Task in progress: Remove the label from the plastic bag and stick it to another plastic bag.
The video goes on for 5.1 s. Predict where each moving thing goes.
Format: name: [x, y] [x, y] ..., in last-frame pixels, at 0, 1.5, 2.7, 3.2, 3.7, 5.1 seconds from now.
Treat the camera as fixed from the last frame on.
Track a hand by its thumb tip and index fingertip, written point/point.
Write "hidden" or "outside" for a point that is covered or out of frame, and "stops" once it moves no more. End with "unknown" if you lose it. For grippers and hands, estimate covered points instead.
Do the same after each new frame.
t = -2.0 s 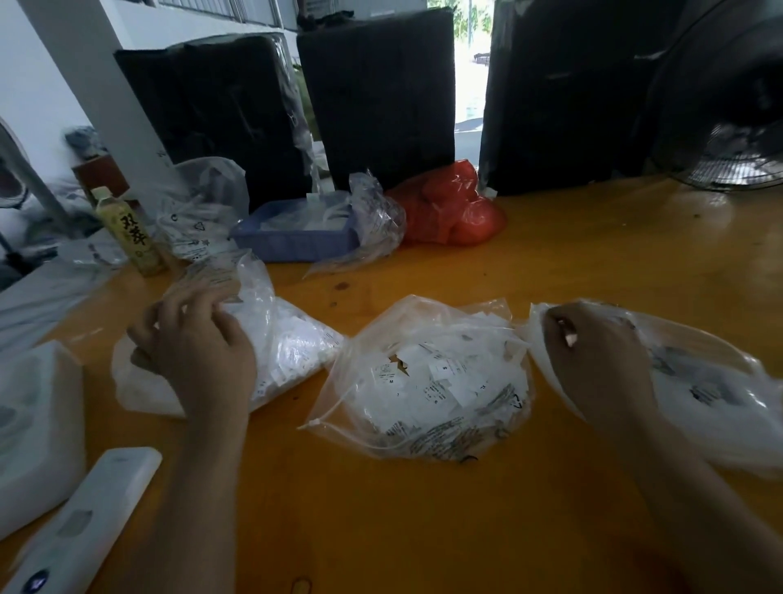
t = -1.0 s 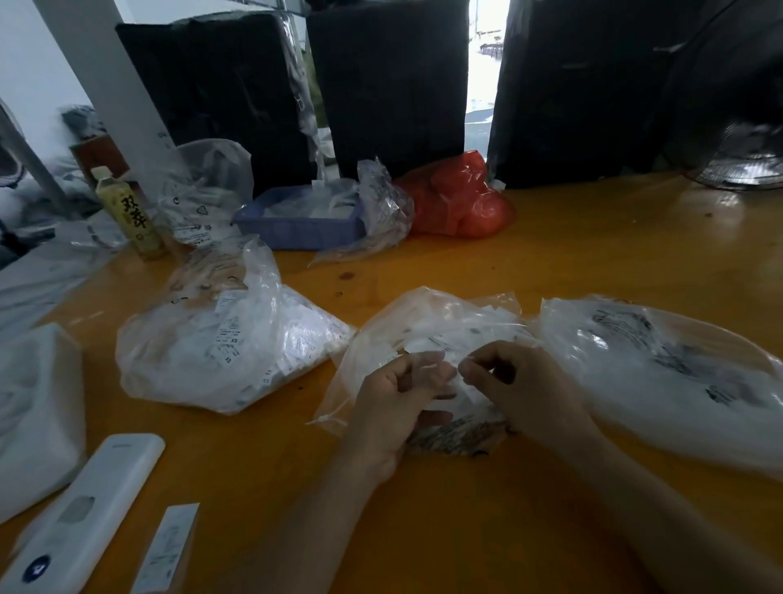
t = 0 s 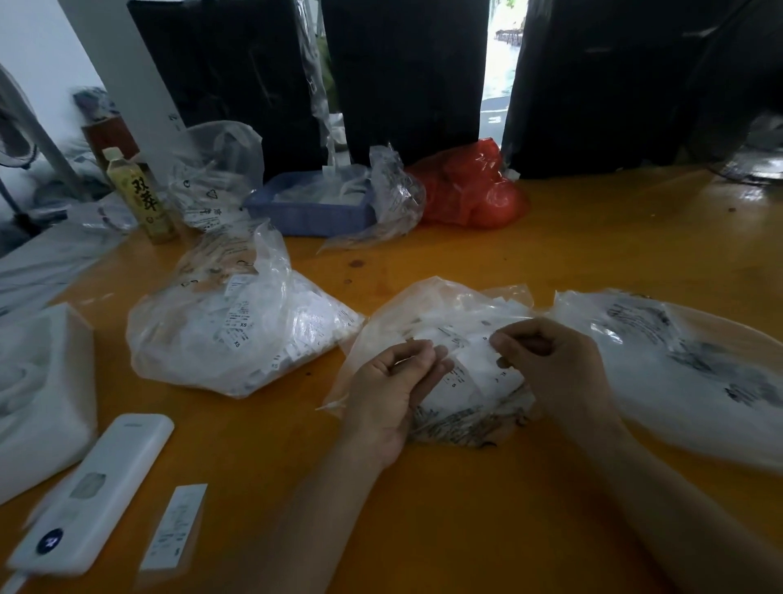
small clear plastic sleeve: [428, 359] [446, 361] [439, 360] [441, 358] [447, 361] [201, 287]
white printed label: hidden [517, 335] [487, 358] [491, 348] [466, 361] [204, 285]
left hand: [431, 353]/[431, 345] [449, 360]/[454, 346] [440, 353]/[446, 345] [443, 358]/[451, 345] [445, 357]/[453, 345] [190, 294]/[183, 278]
right hand: [495, 335]/[498, 332] [493, 343]/[499, 339] [478, 360]/[469, 352] [493, 344]/[490, 338] [480, 354]/[474, 329] [625, 333]/[614, 349]

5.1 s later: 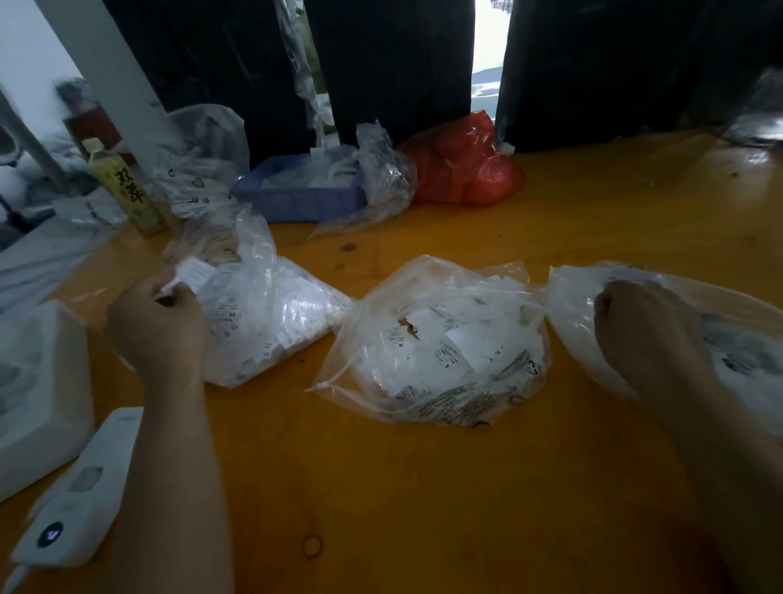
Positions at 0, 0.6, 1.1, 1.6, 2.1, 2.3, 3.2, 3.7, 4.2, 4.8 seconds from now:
small clear plastic sleeve: hidden hidden [482, 338] [449, 348] [447, 347] [441, 341] [415, 340] [430, 342] [429, 334] [440, 336]
left hand: [175, 286]/[167, 269] [208, 275]/[214, 254] [481, 328]/[478, 329] [449, 321]/[453, 323] [456, 330]/[444, 326] [453, 330]/[450, 315] [421, 314]/[417, 316] [434, 328]/[441, 317] [425, 327]/[428, 320] [443, 335]/[448, 322]
right hand: [621, 305]/[610, 323] [607, 287]/[604, 303] [492, 317]/[471, 322] [462, 339]/[463, 360] [461, 346]/[458, 350] [473, 327]/[470, 338] [482, 333]/[484, 324] [470, 335]/[475, 330] [515, 297]/[507, 307] [511, 302]/[512, 288]

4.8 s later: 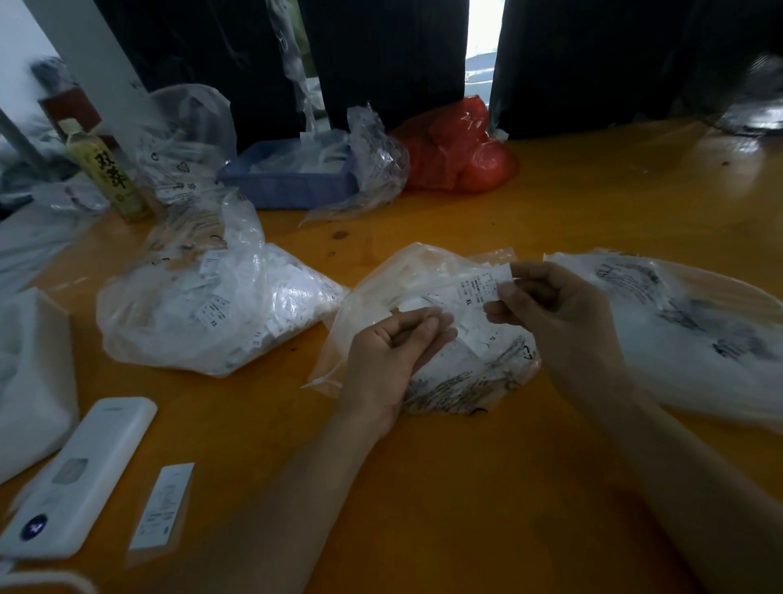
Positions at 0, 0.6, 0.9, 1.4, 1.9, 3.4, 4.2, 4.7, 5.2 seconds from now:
small clear plastic sleeve: [433, 323] [436, 327] [436, 327] [441, 325] [442, 324] [445, 318] [210, 258] hidden hidden
white printed label: [485, 287] [469, 305] [468, 305] [469, 302] [468, 303] [449, 316] [213, 257] hidden hidden
small clear plastic sleeve: hidden hidden hidden hidden hidden hidden hidden [495, 281] [456, 329]
left hand: [437, 322]/[442, 309] [440, 327]/[443, 314] [442, 325]/[443, 313] [461, 327]/[451, 313] [448, 335]/[447, 316] [443, 321]/[440, 300] [224, 290]/[213, 268] [331, 252]/[335, 244] [445, 320]/[452, 326]
right hand: [505, 289]/[506, 274] [488, 301]/[489, 291] [491, 300]/[490, 291] [489, 300]/[491, 291] [491, 299]/[492, 291] [482, 305]/[486, 302] [624, 284]/[617, 287] [495, 291]/[494, 309] [463, 325]/[475, 317]

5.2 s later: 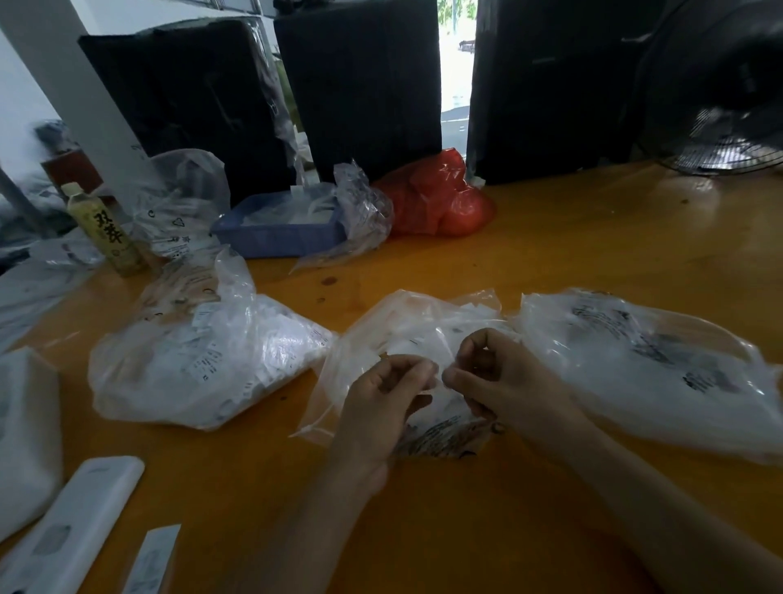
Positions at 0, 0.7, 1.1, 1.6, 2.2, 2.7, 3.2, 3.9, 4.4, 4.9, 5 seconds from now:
small clear plastic sleeve: [439, 374] [406, 371] [405, 369] [407, 370] [404, 371] [410, 373] [414, 369] [420, 371] [412, 368] [419, 369] [421, 369]
white printed label: hidden hidden hidden hidden hidden [473, 322] [441, 347] [439, 366] [417, 368] stops
left hand: [428, 365]/[436, 371] [401, 360]/[404, 352] [394, 355]/[405, 354] [398, 354]/[404, 352] [391, 356]/[404, 352] [406, 368]/[409, 354] [424, 365]/[423, 348] [418, 369]/[421, 354] [411, 364]/[413, 348] [419, 367]/[413, 349] [420, 367]/[415, 351]
right hand: [445, 370]/[457, 361] [435, 386]/[441, 354] [429, 389]/[438, 355] [434, 386]/[440, 363] [434, 367]/[433, 369] [486, 322]/[481, 331] [460, 344]/[458, 348] [446, 369]/[440, 359] [434, 379]/[422, 355] [451, 362]/[445, 356] [444, 369]/[440, 366]

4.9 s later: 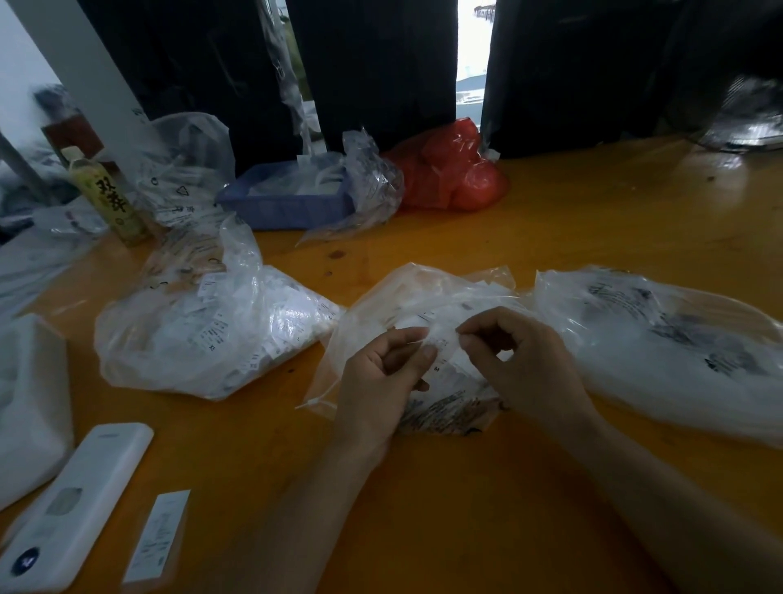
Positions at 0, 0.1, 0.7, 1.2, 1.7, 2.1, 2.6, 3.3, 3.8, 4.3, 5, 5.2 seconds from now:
small clear plastic sleeve: hidden hidden hidden hidden [447, 357] [434, 356] [438, 354] [410, 348] [411, 348] [409, 344] [418, 345] [418, 344]
left hand: [431, 342]/[425, 323] [431, 342]/[427, 325] [195, 308]/[200, 299] [263, 271]/[264, 257] [435, 336]/[444, 343] [425, 335]/[434, 337] [434, 341]/[436, 341] [408, 336]/[410, 330] [408, 339]/[411, 331] [407, 336]/[411, 330] [417, 343]/[421, 332] [423, 344]/[425, 332]
right hand: [464, 338]/[458, 332] [457, 344]/[453, 341] [614, 330]/[600, 348] [534, 289]/[544, 297] [454, 336]/[458, 347] [444, 345]/[447, 350] [447, 340]/[450, 351] [454, 338]/[454, 339] [463, 335]/[463, 337] [489, 301]/[492, 309] [479, 314]/[464, 303] [475, 321]/[475, 287]

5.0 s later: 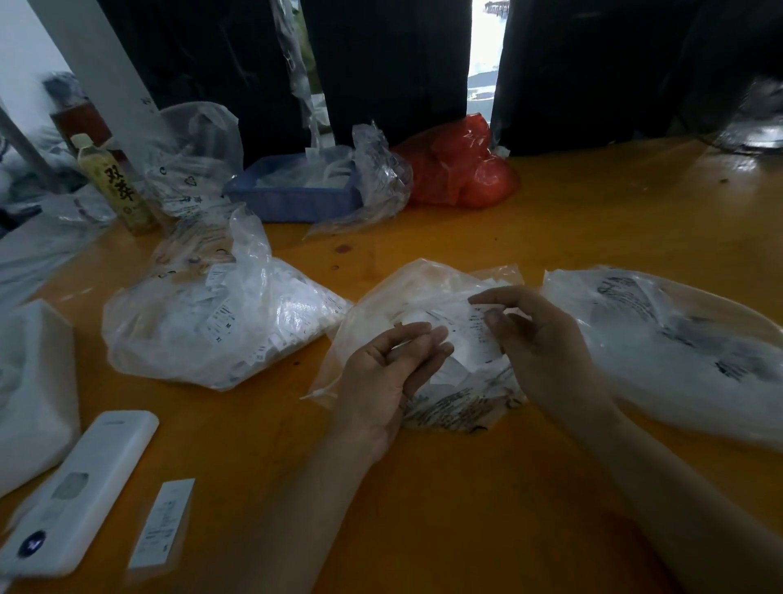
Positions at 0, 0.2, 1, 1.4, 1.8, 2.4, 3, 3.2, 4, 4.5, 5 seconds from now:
white printed label: [482, 317] [475, 322] [475, 348] [473, 353] [472, 353] [472, 342] [476, 355] [476, 357] [460, 354] [462, 350] [453, 346]
left hand: [425, 338]/[429, 328] [431, 339]/[433, 328] [441, 336]/[437, 327] [441, 343]/[442, 335] [430, 330]/[432, 327] [438, 340]/[437, 329] [440, 339]/[436, 328] [445, 342]/[445, 333] [441, 341]/[439, 330] [442, 341]/[441, 333] [448, 345]/[447, 331]
right hand: [489, 311]/[474, 299] [484, 318]/[486, 283] [474, 338]/[462, 308] [465, 346]/[454, 312] [472, 348]/[461, 307] [474, 339]/[467, 306] [461, 351]/[449, 321] [459, 355]/[448, 318] [457, 354]/[455, 328] [466, 338]/[468, 318] [457, 348]/[456, 323]

